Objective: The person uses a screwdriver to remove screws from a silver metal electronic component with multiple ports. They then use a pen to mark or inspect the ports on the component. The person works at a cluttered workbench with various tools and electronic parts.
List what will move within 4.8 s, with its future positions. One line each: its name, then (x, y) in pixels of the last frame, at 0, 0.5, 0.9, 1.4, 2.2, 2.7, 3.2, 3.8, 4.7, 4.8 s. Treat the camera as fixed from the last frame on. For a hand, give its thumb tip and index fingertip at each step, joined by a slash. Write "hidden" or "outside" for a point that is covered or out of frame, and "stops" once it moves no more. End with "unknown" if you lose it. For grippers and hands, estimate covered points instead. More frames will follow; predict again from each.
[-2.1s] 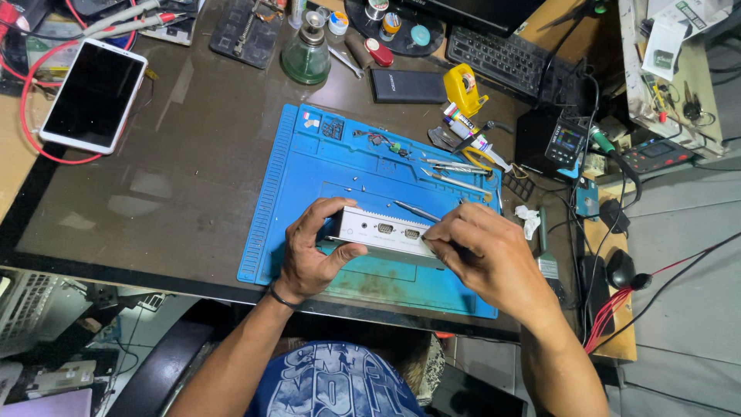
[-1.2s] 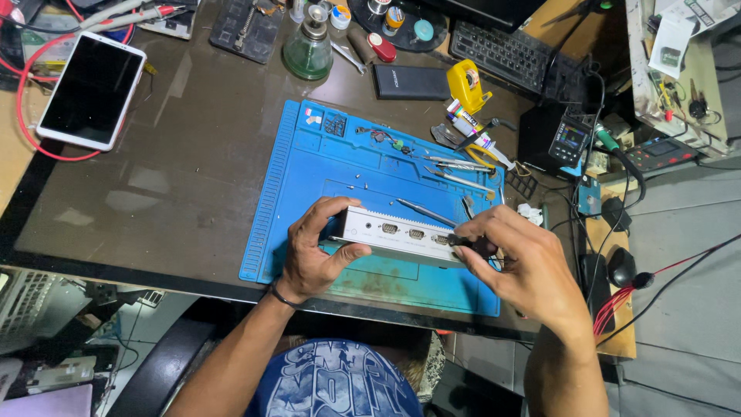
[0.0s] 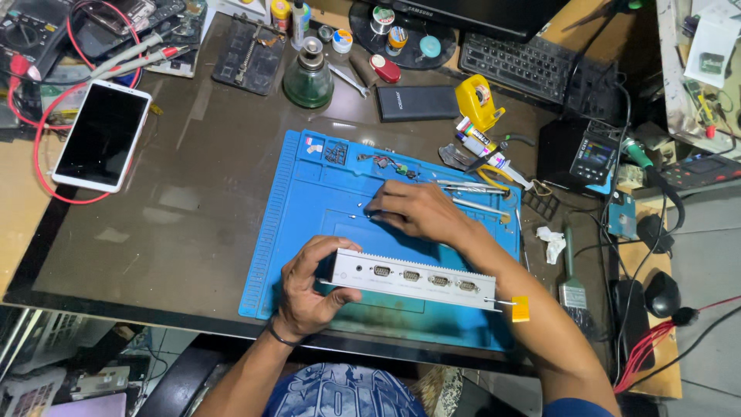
silver metal box with serial ports: (415, 280) (414, 279) (411, 279) (407, 278) (412, 281) (414, 278) (406, 276) (397, 277) (415, 279) (414, 278)
small silver standoff screw: (368, 213) (394, 202) (453, 256) (416, 286) hidden hidden hidden hidden hidden hidden
small silver standoff screw: (360, 205) (360, 205) (360, 205) (360, 205) (360, 205) (359, 203) (410, 269) (392, 275) hidden hidden
right hand: (374, 217)/(372, 214) (395, 203)/(390, 204) (471, 263)/(451, 261) (425, 283)/(423, 285) (397, 213)/(388, 208) (362, 206)/(358, 207) (416, 273)/(408, 274) (400, 281)/(403, 284) (366, 216)/(352, 206) (356, 222)/(347, 206)

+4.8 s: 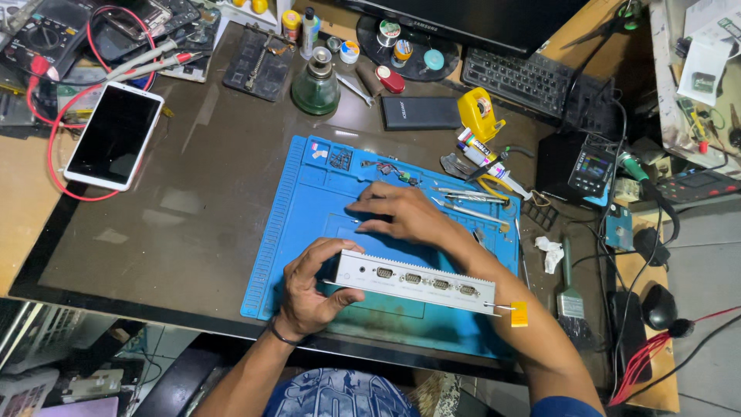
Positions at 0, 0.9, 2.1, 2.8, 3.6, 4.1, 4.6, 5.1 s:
silver metal box with serial ports: (415, 281) (416, 289) (400, 278) (393, 280) (416, 287) (414, 274) (406, 279) (387, 278)
small silver standoff screw: (355, 221) (374, 217) (394, 273) hidden hidden hidden hidden hidden
small silver standoff screw: (394, 239) (394, 239) (394, 239) (394, 239) (399, 234) (432, 208) (405, 264) (360, 276)
left hand: (365, 296)/(352, 243) (358, 307)/(349, 255) (362, 295)/(351, 245) (363, 294)/(350, 247) (356, 306)/(346, 257) (359, 289)/(349, 241) stops
right hand: (358, 227)/(350, 211) (377, 217)/(378, 216) (403, 275)/(398, 279) (396, 280)/(386, 275) (406, 241)/(397, 234) (436, 213)/(431, 206) (417, 267)/(408, 270) (371, 277)/(373, 274)

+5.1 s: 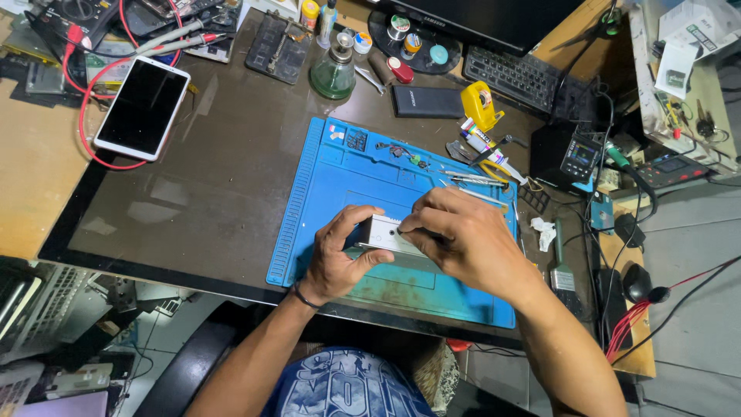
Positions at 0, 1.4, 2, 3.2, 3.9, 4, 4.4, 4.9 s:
silver metal box with serial ports: (415, 241) (437, 244) stops
gray pen-shaped screwdriver: (432, 219) (432, 219) (441, 220) (565, 281) (557, 275) (558, 274) (553, 257) (554, 255)
right hand: (406, 235)/(409, 232) (496, 244)/(498, 235) (465, 232)/(461, 211) (565, 277)/(581, 276) (552, 267)/(573, 266) (551, 268)/(573, 266) (530, 253)/(566, 245) (529, 255)/(624, 227)

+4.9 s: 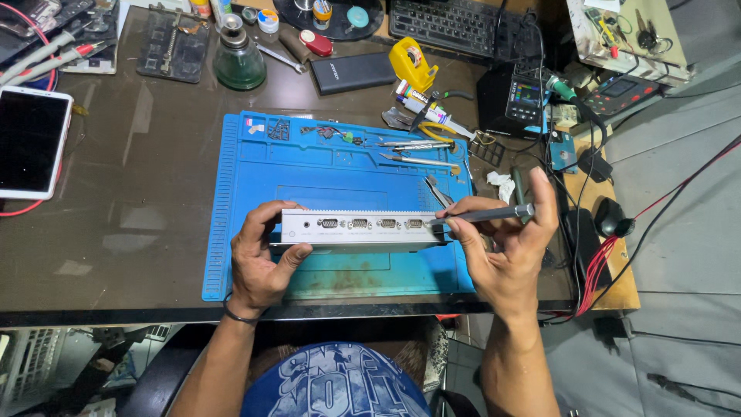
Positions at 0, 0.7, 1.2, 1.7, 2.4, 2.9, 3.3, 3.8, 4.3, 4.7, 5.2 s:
gray pen-shaped screwdriver: (483, 214) (472, 210) (471, 209) (470, 212) (467, 211) (469, 212) (456, 216) (461, 205) stops
right hand: (452, 221)/(536, 172) (452, 219)/(495, 176) (456, 215)/(501, 170) (452, 218)/(487, 186) (452, 215)/(478, 182) (463, 225)/(488, 202) (475, 202)/(454, 187) (456, 202)/(450, 167) (452, 216)/(441, 177) (463, 204)/(442, 167) (456, 208)/(460, 191)

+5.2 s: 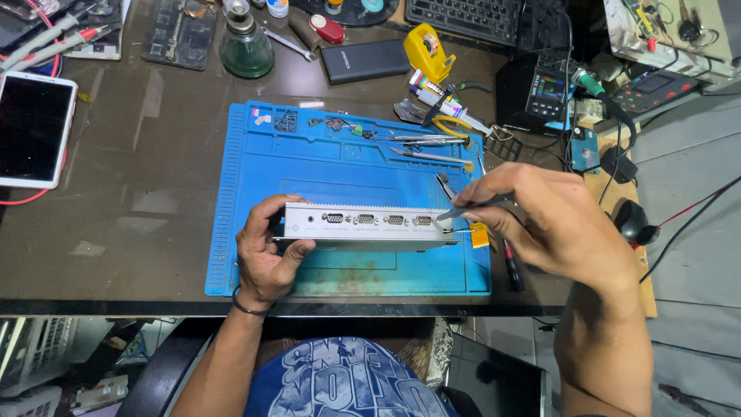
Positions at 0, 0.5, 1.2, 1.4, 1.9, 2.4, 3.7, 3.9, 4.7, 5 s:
gray pen-shaped screwdriver: (475, 206) (473, 205) (471, 211) (467, 207) (516, 209) (495, 244) (474, 238) (467, 228) (459, 221) (454, 214)
right hand: (469, 217)/(474, 198) (467, 215)/(472, 173) (472, 221)/(491, 197) (466, 216)/(494, 193) (511, 215)/(553, 185) (494, 244)/(565, 239) (459, 235)/(510, 232) (444, 228)/(489, 213) (442, 222)/(477, 197) (442, 222)/(466, 185)

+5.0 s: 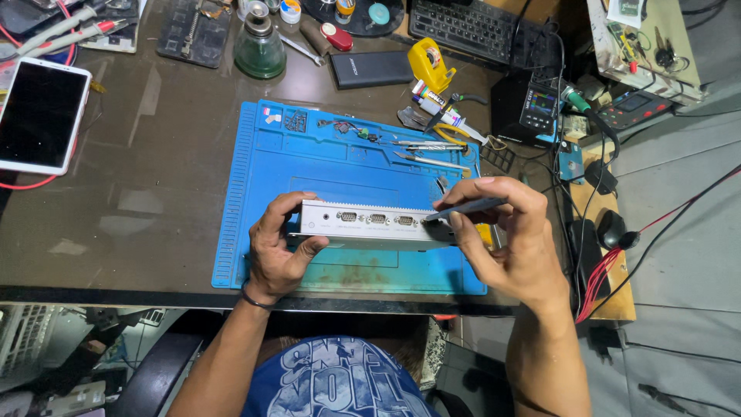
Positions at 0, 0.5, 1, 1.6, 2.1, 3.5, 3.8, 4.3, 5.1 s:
right hand: (455, 215)/(481, 180) (456, 212)/(488, 169) (458, 213)/(479, 171) (461, 206)/(478, 168) (461, 206)/(477, 173) (498, 232)/(501, 211) (463, 224)/(476, 190) (472, 193)/(465, 172) (461, 221)/(502, 204)

